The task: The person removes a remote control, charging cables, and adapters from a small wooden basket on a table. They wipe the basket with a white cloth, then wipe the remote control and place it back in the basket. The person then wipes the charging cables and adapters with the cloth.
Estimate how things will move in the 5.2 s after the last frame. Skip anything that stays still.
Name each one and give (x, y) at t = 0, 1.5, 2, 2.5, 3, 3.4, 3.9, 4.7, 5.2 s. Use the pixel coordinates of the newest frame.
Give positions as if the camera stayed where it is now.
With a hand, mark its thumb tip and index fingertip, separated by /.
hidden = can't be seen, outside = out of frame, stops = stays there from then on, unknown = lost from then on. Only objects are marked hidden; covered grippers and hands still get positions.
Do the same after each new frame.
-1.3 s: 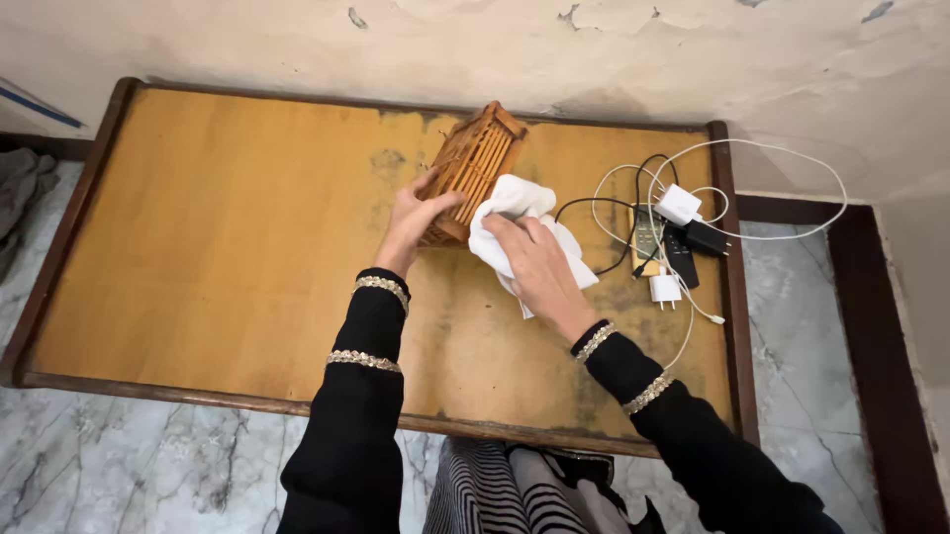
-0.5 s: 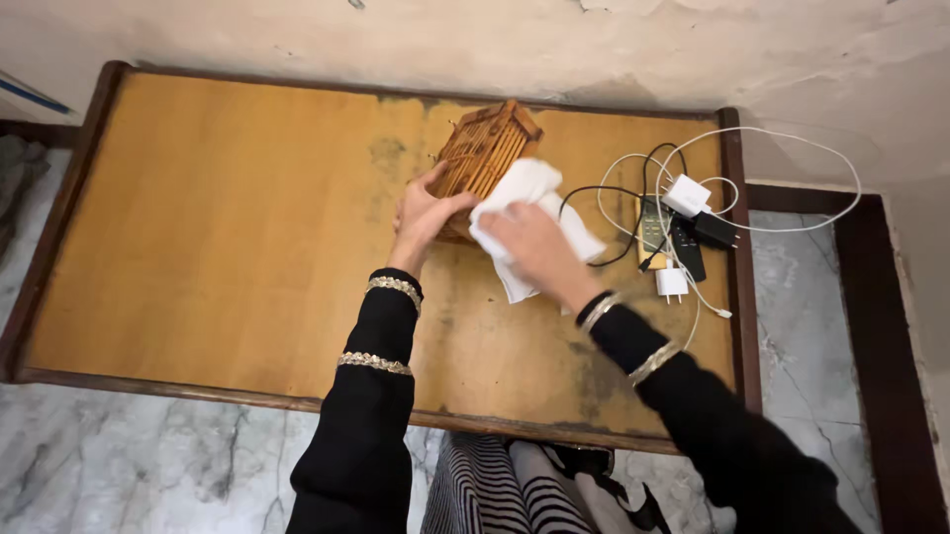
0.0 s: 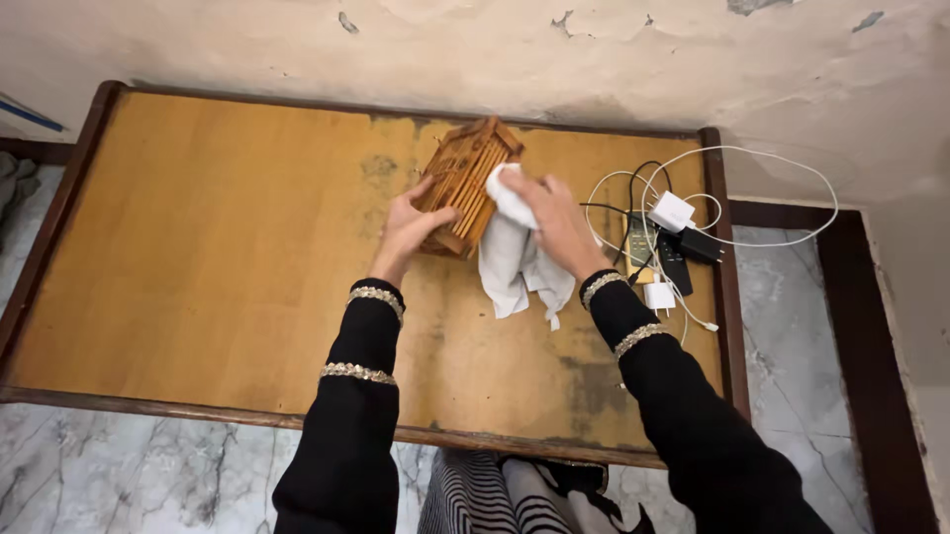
slatted wooden basket: (468, 184) (455, 171) (456, 186) (454, 186) (460, 201) (455, 202) (460, 220) (452, 231) (426, 216)
white cloth: (520, 249) (499, 234) (502, 234) (497, 239) (499, 247) (512, 225) (519, 248) (538, 252) (534, 281)
left hand: (455, 213)/(433, 178) (418, 176)/(414, 201) (418, 187)/(428, 203) (409, 189)/(424, 206) (411, 200)/(425, 216) (409, 199)/(422, 217) (416, 206)/(425, 216) (418, 213)/(414, 231) (428, 227)/(417, 235)
right hand: (535, 215)/(505, 176) (491, 244)/(436, 208) (480, 209)/(474, 171) (490, 206)/(467, 187) (476, 261)/(446, 245) (476, 257)/(448, 230) (526, 197)/(523, 158) (561, 212)/(552, 180) (540, 255)/(535, 228)

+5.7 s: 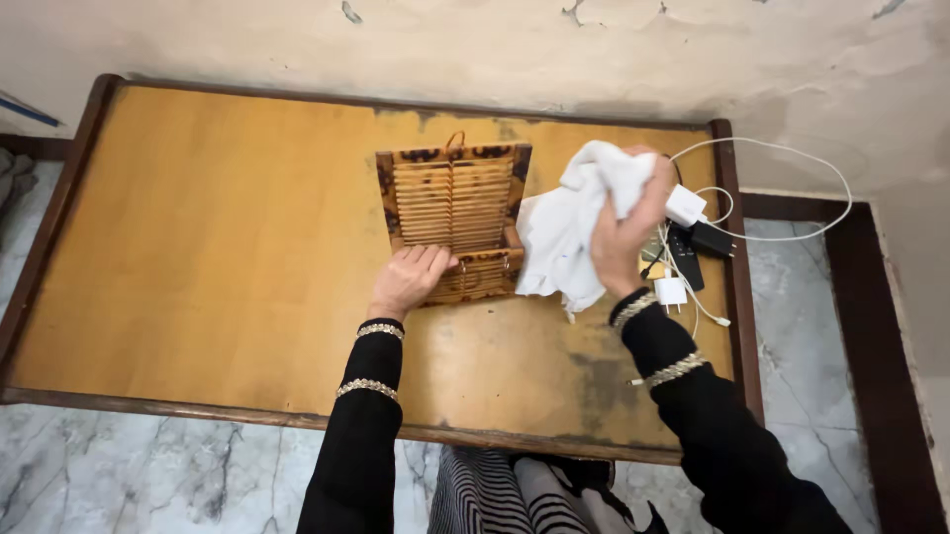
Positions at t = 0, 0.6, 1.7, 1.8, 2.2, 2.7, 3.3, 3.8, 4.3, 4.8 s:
slatted wooden basket: (454, 223) (450, 230) (439, 254) (448, 261) (462, 227) (454, 230) (467, 251) (463, 237) (467, 230) (466, 246)
white cloth: (576, 223) (529, 231) (561, 286) (556, 288) (552, 292) (555, 290) (552, 239) (516, 249) (510, 258) (529, 251)
left hand: (455, 257)/(439, 259) (388, 198)/(350, 178) (366, 196)/(385, 192) (383, 187)/(405, 197) (376, 223)/(424, 234) (383, 226)/(389, 216) (403, 229)/(411, 228) (380, 227)/(406, 227) (358, 231)/(404, 226) (412, 223)/(408, 225)
right hand: (609, 179)/(627, 152) (514, 193)/(495, 152) (513, 273)/(530, 230) (477, 299)/(492, 257) (460, 281)/(467, 276) (522, 293)/(531, 265) (482, 201)/(486, 172) (445, 271)/(422, 246) (422, 290)/(397, 260) (476, 241)/(461, 223)

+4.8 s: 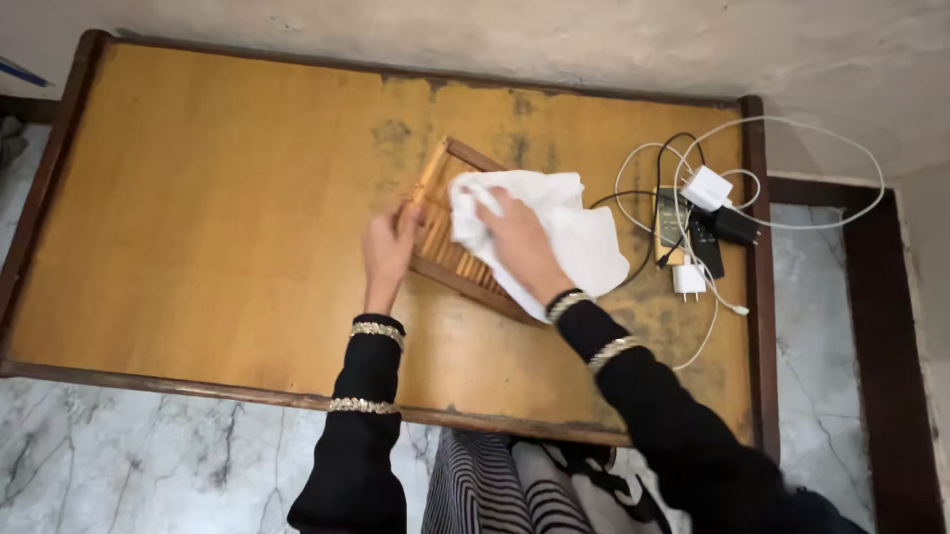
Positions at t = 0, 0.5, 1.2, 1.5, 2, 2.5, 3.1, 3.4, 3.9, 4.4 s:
slatted wooden basket: (475, 230) (471, 211) (477, 220) (481, 219) (485, 219) (489, 219) (493, 218) (490, 223) (493, 217) (504, 220)
white cloth: (542, 237) (539, 233) (581, 236) (528, 246) (575, 242) (560, 231) (543, 215) (564, 234) (568, 205) (612, 248)
left hand: (418, 205)/(414, 206) (411, 211)/(402, 209) (407, 230)/(399, 228) (413, 224)/(407, 228) (417, 223)/(410, 226) (431, 217)/(418, 216) (429, 215)/(420, 222) (424, 218)/(411, 222) (426, 212)/(413, 213) (430, 213)/(418, 224)
right hand: (486, 225)/(471, 205) (473, 260)/(467, 225) (550, 232)/(554, 205) (454, 279)/(435, 257) (550, 177)/(561, 148) (528, 177)/(511, 143) (466, 219)/(464, 180) (538, 216)/(513, 196) (528, 214)/(497, 176) (608, 228)/(578, 200)

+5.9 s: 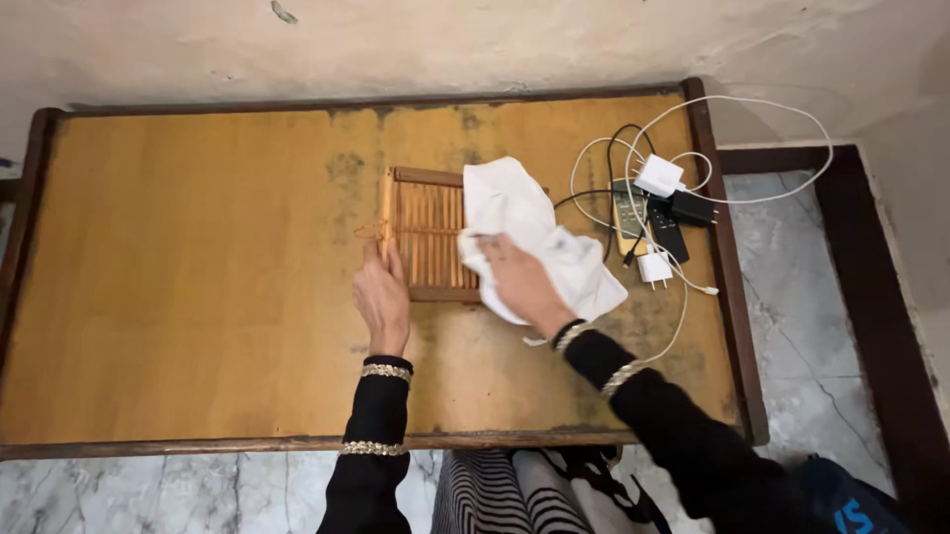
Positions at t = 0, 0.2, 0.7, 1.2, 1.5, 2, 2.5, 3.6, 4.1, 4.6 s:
slatted wooden basket: (457, 237) (469, 234) (440, 229) (479, 215) (481, 225) (449, 215) (424, 197) (435, 179) (440, 212) (439, 203)
white cloth: (534, 245) (571, 262) (543, 284) (572, 268) (581, 265) (550, 261) (514, 246) (597, 235) stops
left hand: (391, 243)/(383, 254) (396, 238)/(387, 251) (423, 224)/(426, 246) (391, 242)/(388, 235) (409, 250)/(427, 244) (407, 244)/(417, 242) (387, 238)/(405, 239) (373, 223)/(385, 211) (376, 232)/(388, 231) (372, 229)/(387, 224)
right hand: (495, 265)/(484, 246) (553, 274)/(547, 241) (474, 286)/(480, 251) (539, 196)/(544, 196) (540, 193)/(546, 195) (500, 280)/(479, 230) (470, 304)/(441, 282) (478, 248)/(481, 200) (478, 262)/(480, 246) (471, 267)/(484, 224)

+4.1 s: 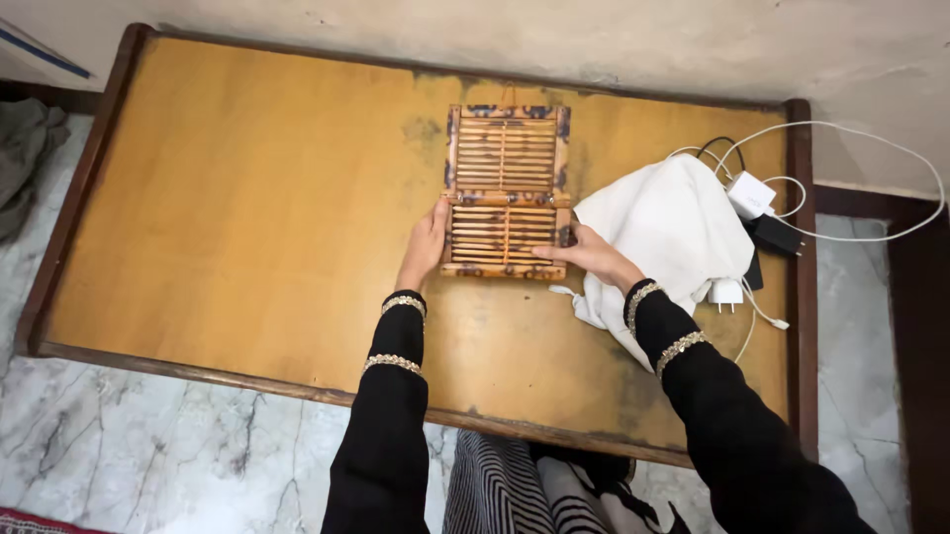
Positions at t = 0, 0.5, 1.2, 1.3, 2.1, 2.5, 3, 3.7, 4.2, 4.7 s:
slatted wooden basket: (506, 193) (507, 184) (523, 154) stops
white cloth: (662, 245) (662, 245) (662, 245) (662, 245) (583, 247) (421, 274) (413, 284) (351, 232) stops
black remote control: (751, 266) (751, 266) (751, 266) (751, 266) (751, 266) (751, 266) (751, 266) (739, 254) stops
left hand: (441, 202)/(449, 203) (439, 197)/(450, 196) (456, 192)/(449, 165) (456, 193)/(448, 167) (605, 303)/(588, 250) (365, 276)/(364, 257) (438, 333)/(432, 287) (402, 263)/(383, 248) (605, 310)/(598, 298) (645, 314)/(637, 303)
right hand: (539, 251)/(540, 235) (531, 254)/(549, 214) (541, 215)/(580, 166) (543, 218)/(579, 167) (602, 258)/(570, 240) (461, 306)/(489, 245) (442, 303)/(442, 260) (720, 242)/(722, 227) (718, 267)/(744, 269) (731, 277)/(722, 288)

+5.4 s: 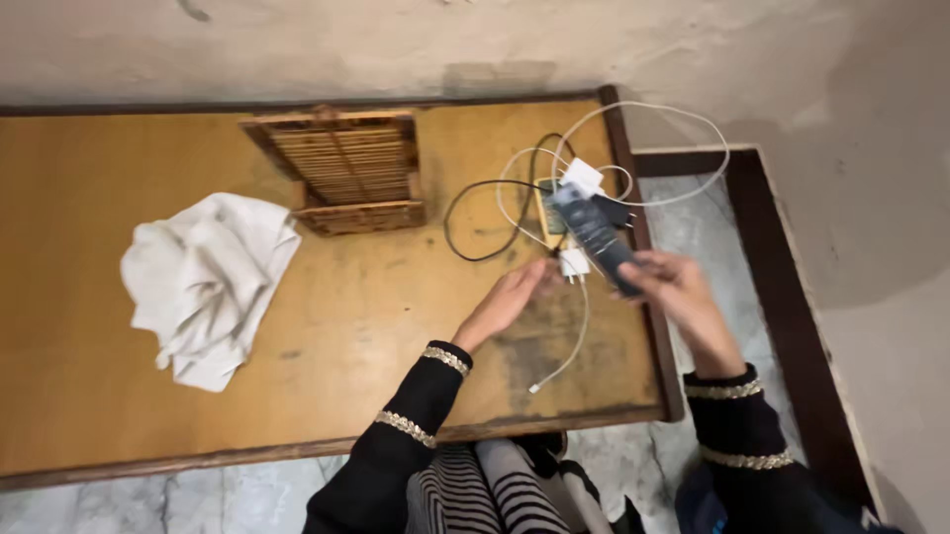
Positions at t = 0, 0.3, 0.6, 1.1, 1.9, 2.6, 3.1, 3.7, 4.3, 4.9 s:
white cloth: (208, 285) (208, 285) (208, 285) (208, 285) (212, 294) (487, 318) (435, 343) (450, 338) (459, 334) (459, 335)
black remote control: (600, 243) (431, 273) (230, 336) (215, 350) (228, 329) (339, 298) (361, 260) (383, 276) (393, 288) (401, 287)
left hand: (538, 267)/(556, 268) (403, 261)/(449, 251) (198, 327)/(251, 301) (188, 331)/(247, 306) (203, 312)/(256, 292) (318, 270)/(365, 257) (349, 236)/(390, 228) (370, 245)/(417, 241) (379, 260)/(415, 255) (379, 254)/(412, 243)
right hand: (626, 268)/(620, 258) (463, 305)/(454, 302) (313, 280)/(316, 275) (289, 301)/(273, 281) (278, 308)/(269, 302) (449, 240)/(458, 221) (391, 298)/(371, 265) (404, 300)/(387, 276) (411, 298)/(381, 265) (407, 289)/(375, 265)

